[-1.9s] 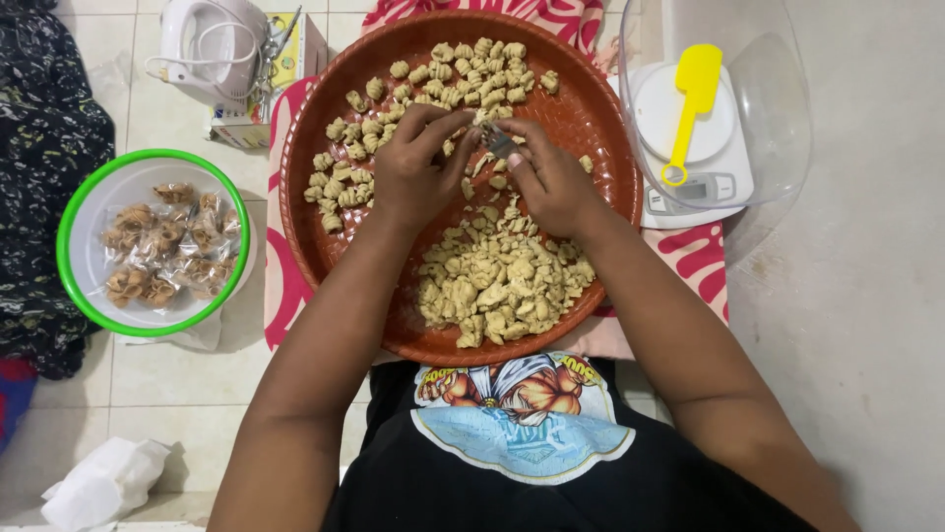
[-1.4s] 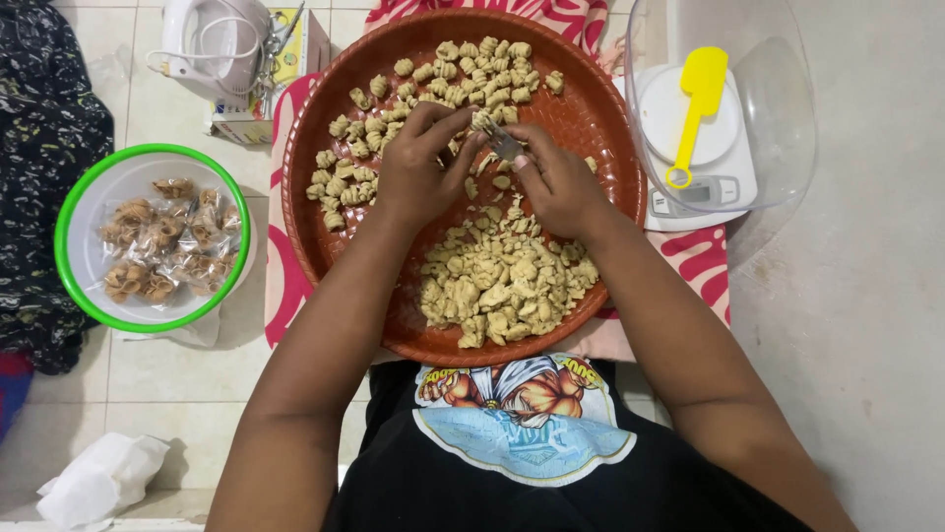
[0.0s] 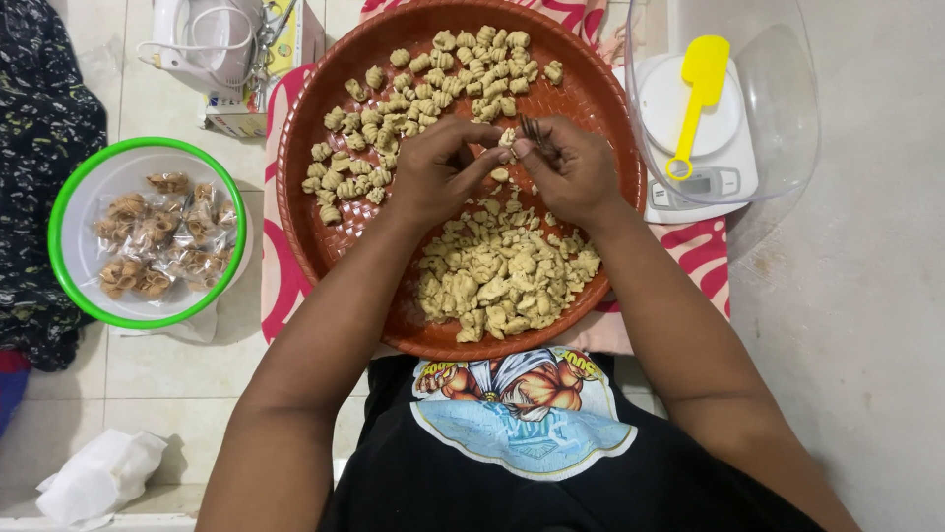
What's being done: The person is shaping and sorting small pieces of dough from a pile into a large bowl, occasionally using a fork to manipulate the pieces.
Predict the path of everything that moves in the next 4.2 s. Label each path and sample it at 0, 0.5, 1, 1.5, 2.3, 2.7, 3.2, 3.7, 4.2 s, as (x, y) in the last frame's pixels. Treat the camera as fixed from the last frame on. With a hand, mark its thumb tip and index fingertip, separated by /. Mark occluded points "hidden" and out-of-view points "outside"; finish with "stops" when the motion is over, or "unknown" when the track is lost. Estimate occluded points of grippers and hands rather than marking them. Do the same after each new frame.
metal fork: (533, 134) (537, 146) (531, 155) (528, 138) (521, 127) (539, 116) (541, 122) (546, 113) (537, 153)
small ridged dough piece: (506, 139) (507, 143) (384, 216) (384, 239) hidden hidden hidden hidden hidden
left hand: (505, 153)/(504, 135) (504, 152)/(504, 136) (399, 224)/(390, 211) (372, 260)/(371, 242) (421, 206)/(428, 184) (462, 205)/(479, 190) (477, 186)/(490, 176) (505, 155)/(512, 150) (495, 139)/(501, 153)
right hand: (520, 140)/(511, 134) (519, 143)/(515, 145) (527, 136)/(515, 132) (534, 135)/(521, 132) (530, 153)/(526, 131) (538, 141)/(534, 128) (537, 135)/(531, 124) (539, 129)/(526, 121) (508, 149)/(507, 136)

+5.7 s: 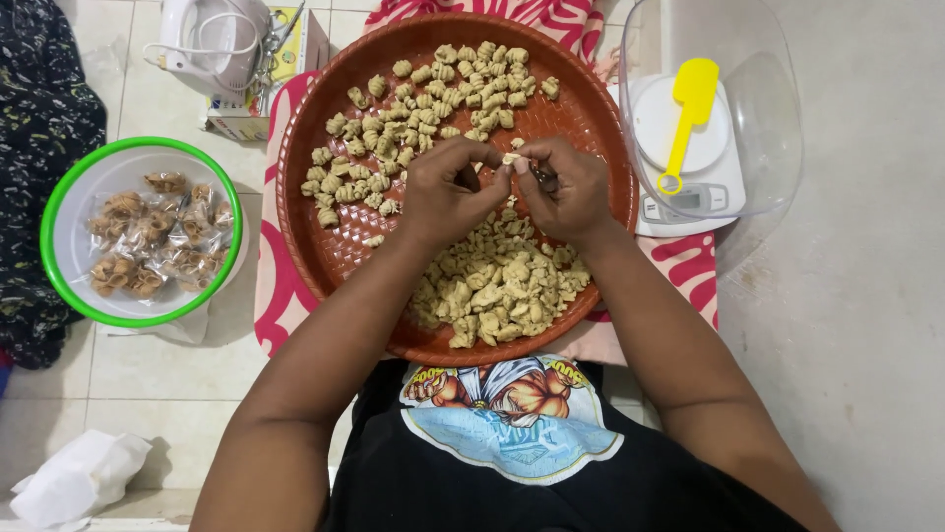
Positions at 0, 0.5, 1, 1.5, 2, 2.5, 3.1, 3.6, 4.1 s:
metal fork: (542, 174) (541, 178) (520, 187) (534, 181) stops
left hand: (506, 162)/(505, 159) (498, 176)/(503, 172) (488, 167)/(500, 167) (494, 169)/(495, 163) (501, 173)/(503, 158) (492, 170)/(502, 165) (496, 169)/(499, 164) (488, 168)/(505, 168) (487, 169)/(495, 161)

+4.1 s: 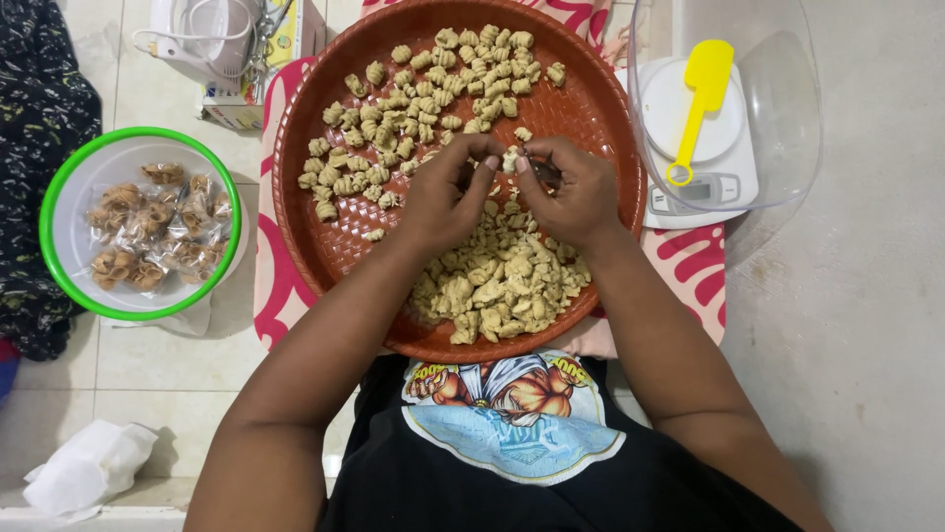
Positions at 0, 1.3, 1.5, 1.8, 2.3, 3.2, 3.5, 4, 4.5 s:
metal fork: (542, 170) (536, 167) (537, 167) (528, 172) (524, 184) (526, 177) stops
left hand: (488, 161)/(496, 154) (493, 157)/(496, 151) (496, 162)/(500, 148) (493, 161)/(499, 157) (495, 168)/(502, 162) (500, 166)/(501, 157) (501, 173)/(498, 169) (489, 149)/(495, 148) (505, 176)/(507, 165)
right hand: (518, 156)/(517, 151) (515, 159)/(513, 155) (516, 159)/(515, 155) (512, 174)/(513, 164) (522, 191)/(514, 181) (516, 183)/(518, 173) (517, 184)/(517, 174) (510, 176)/(514, 159) (517, 179)/(518, 163)

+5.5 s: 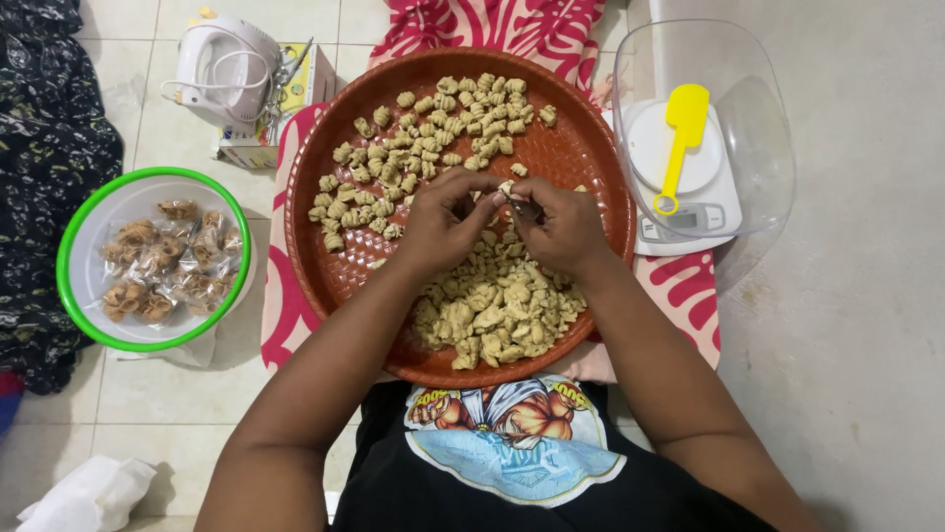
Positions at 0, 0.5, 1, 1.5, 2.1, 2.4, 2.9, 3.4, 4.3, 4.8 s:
right hand: (514, 204)/(511, 195) (506, 206)/(514, 200) (513, 217)/(518, 210) (515, 206)/(506, 203) (510, 209)/(511, 205) (508, 215)/(517, 207) (519, 212)/(517, 214) (507, 218)/(505, 213) (509, 198)/(504, 186) (505, 201)/(510, 196)

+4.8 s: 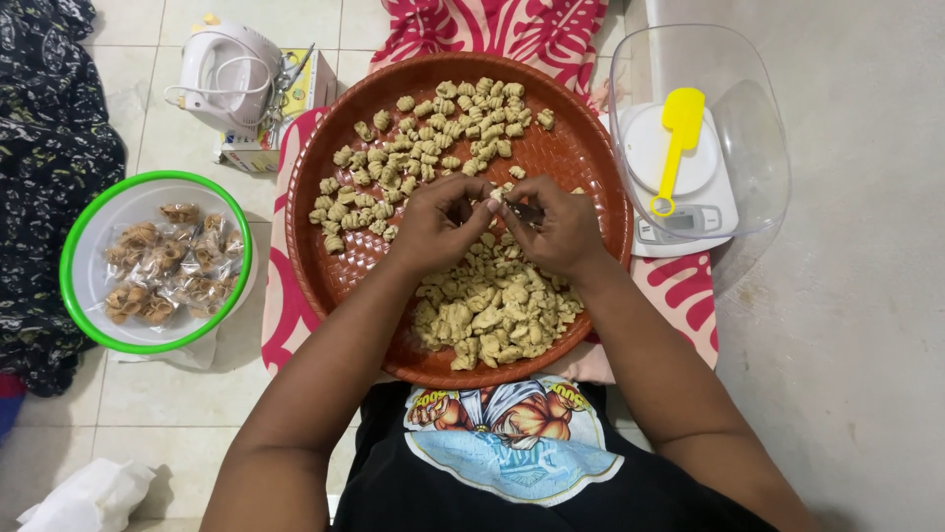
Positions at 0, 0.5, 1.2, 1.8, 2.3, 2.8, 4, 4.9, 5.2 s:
metal fork: (524, 211) (524, 216) (524, 217) (522, 218) (512, 203) (511, 186) (497, 224) hidden hidden
small pale dough piece: (498, 194) (500, 191) (498, 189) (496, 190) (470, 169) (493, 178) (497, 224) (495, 221) (508, 213)
left hand: (491, 200)/(495, 198) (487, 193)/(492, 199) (489, 198)/(495, 192) (491, 197)/(503, 196) (452, 168)/(475, 166) (481, 185)/(490, 167) (506, 228)/(511, 215) (491, 217)/(509, 213) (493, 212)/(506, 207)
right hand: (503, 203)/(508, 198) (510, 196)/(502, 186) (501, 199)/(497, 182) (506, 198)/(498, 183) (497, 206)/(493, 173) (514, 196)/(497, 160) (503, 224)/(525, 242) (501, 212)/(516, 236) (503, 213)/(535, 243)

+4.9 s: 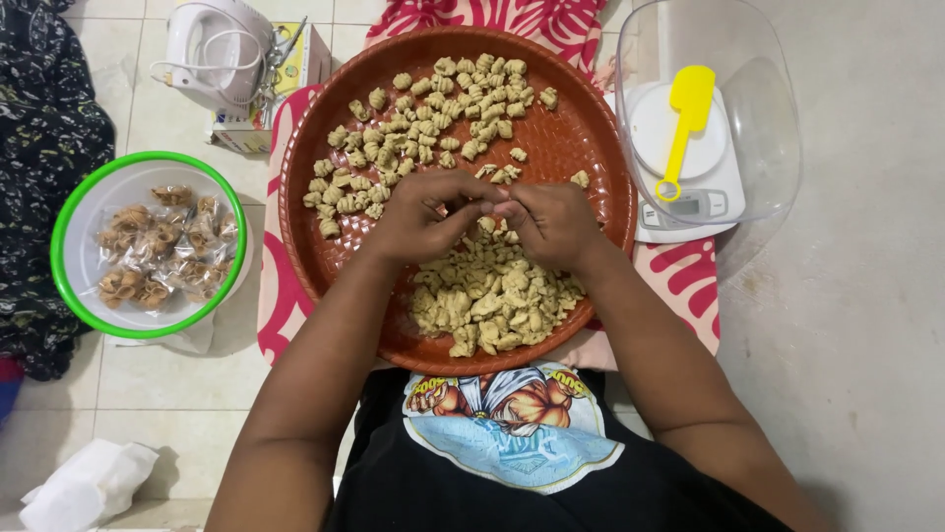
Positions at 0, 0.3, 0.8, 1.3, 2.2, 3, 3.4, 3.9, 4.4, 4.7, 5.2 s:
metal fork: hidden hidden (498, 168) (504, 177) (513, 185) (506, 174) (522, 177) (516, 176) hidden hidden hidden
small pale dough piece: (495, 205) (508, 197) (499, 174) (497, 166) (504, 173) (506, 167) (506, 170) (510, 173) (503, 173) (502, 167) (491, 163)
left hand: (491, 202)/(510, 197) (493, 195)/(506, 191) (479, 157)/(495, 156) (489, 168)/(503, 183) (503, 184)/(505, 159) (499, 181)/(495, 151) (508, 185)/(508, 182) (507, 188)/(504, 192) (502, 173)/(498, 213) (488, 165)/(506, 195) (500, 169)/(494, 196)
right hand: (501, 196)/(516, 221) (503, 197)/(536, 228) (511, 185)/(511, 195) (519, 175)/(517, 196) (521, 174)/(521, 207) (525, 169)/(526, 205) (515, 172)/(520, 214) (532, 170)/(514, 215) (509, 176)/(525, 225) (517, 165)/(523, 217) (513, 162)/(513, 222)

